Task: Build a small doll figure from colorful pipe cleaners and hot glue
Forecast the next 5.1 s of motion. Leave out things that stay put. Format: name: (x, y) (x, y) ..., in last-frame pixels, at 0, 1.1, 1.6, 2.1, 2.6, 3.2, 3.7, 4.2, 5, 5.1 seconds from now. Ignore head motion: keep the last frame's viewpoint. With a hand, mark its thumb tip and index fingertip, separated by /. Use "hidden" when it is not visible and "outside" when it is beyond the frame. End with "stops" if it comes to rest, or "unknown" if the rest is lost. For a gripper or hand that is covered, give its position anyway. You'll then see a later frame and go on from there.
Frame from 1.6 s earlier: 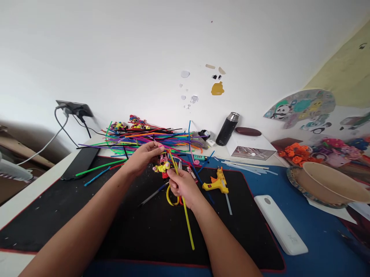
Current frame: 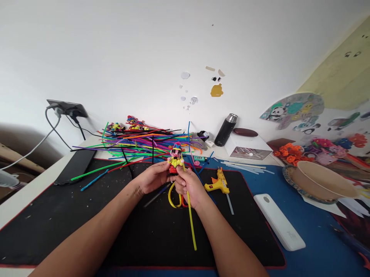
small pipe cleaner doll with yellow top and red skirt: (176, 160) (174, 158) (162, 149) (159, 146) (156, 143) (158, 146) (166, 151) (169, 154) (174, 156) (174, 156)
yellow pipe cleaner: (188, 200) (188, 198) (184, 202) (182, 204) (172, 170) (181, 183) (170, 165) stops
left hand: (171, 164)/(176, 166) (171, 165)/(175, 164) (162, 155)/(163, 154) (158, 152)/(161, 151) (156, 149)/(156, 151) (157, 151)/(160, 152) (163, 156)/(166, 158) (165, 163)/(166, 156) (165, 168)/(172, 159) (165, 171)/(172, 157)
right hand: (177, 165)/(183, 178) (180, 162)/(182, 177) (173, 167)/(166, 174) (159, 176)/(157, 183) (165, 170)/(163, 170) (161, 173)/(165, 184) (169, 166)/(166, 170) (171, 166)/(169, 171) stops

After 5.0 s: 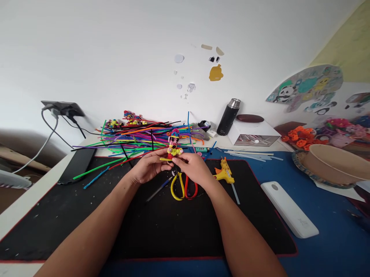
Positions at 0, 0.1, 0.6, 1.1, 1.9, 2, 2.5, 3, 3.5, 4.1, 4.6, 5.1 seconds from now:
small pipe cleaner doll with yellow top and red skirt: (174, 148) (174, 149) (172, 148) (168, 145) (166, 144) (166, 145) (168, 146) (169, 148) (168, 149) (167, 146) stops
left hand: (165, 162)/(172, 151) (165, 164)/(172, 150) (168, 158)/(171, 152) (166, 153)/(169, 151) (164, 151)/(167, 150) (164, 153)/(168, 151) (164, 154)/(166, 154) (164, 155)/(166, 156) (164, 155)/(165, 155) (163, 155)/(166, 155) (165, 153)/(165, 153) (166, 153)/(166, 154)

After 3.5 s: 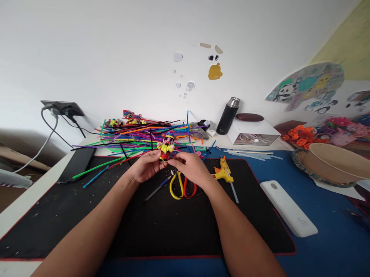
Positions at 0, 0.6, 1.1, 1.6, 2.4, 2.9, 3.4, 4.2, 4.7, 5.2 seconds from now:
right hand: (168, 161)/(173, 166) (168, 160)/(173, 166) (171, 158)/(173, 164) stops

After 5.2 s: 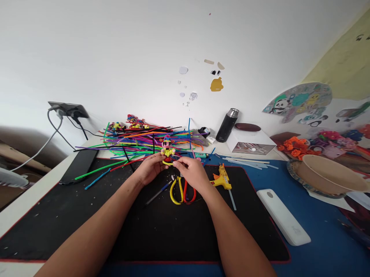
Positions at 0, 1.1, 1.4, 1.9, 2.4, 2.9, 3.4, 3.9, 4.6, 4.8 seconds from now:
left hand: (167, 157)/(166, 156) (168, 158)/(169, 157) (169, 159)/(170, 157) (168, 158)/(171, 157) (168, 160)/(169, 159) (168, 162)/(168, 159) (167, 159)/(167, 158) (169, 159)/(170, 157) (172, 162)/(173, 160) (172, 161)/(173, 160)

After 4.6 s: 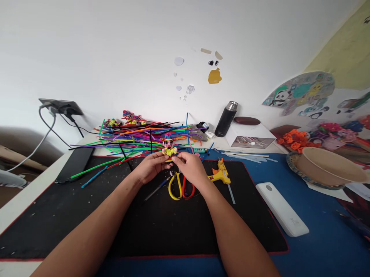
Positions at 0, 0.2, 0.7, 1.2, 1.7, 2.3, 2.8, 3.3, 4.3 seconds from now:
small pipe cleaner doll with yellow top and red skirt: (169, 149) (168, 150) (170, 147) (164, 144) (166, 145) (166, 145) (165, 146) (164, 146) (161, 147)
yellow pipe cleaner: (169, 160) (170, 160) (170, 160) (171, 156) (171, 156) (171, 157) (170, 156) (170, 155) (175, 170)
left hand: (170, 158)/(170, 156) (170, 157)/(171, 156) (168, 158)/(169, 154) (165, 153)/(164, 153) (166, 153)/(166, 155) (167, 153)/(167, 156) (164, 153)/(169, 154) (166, 154)/(170, 153) (159, 154)/(169, 151)
right hand: (173, 157)/(175, 163) (173, 157)/(175, 164) (173, 156)/(176, 164) (174, 156)/(175, 162) (174, 155)/(177, 162) (174, 155)/(177, 161) (171, 155)/(175, 161) (172, 153)/(175, 161) (167, 153)/(165, 167)

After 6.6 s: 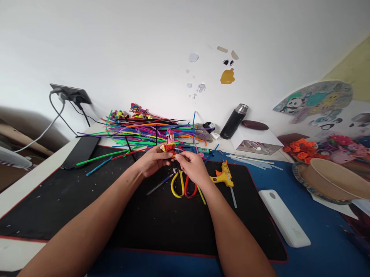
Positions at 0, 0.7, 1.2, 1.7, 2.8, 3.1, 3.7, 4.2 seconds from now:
yellow pipe cleaner: (200, 192) (202, 193) (172, 157) (173, 155) (173, 157) stops

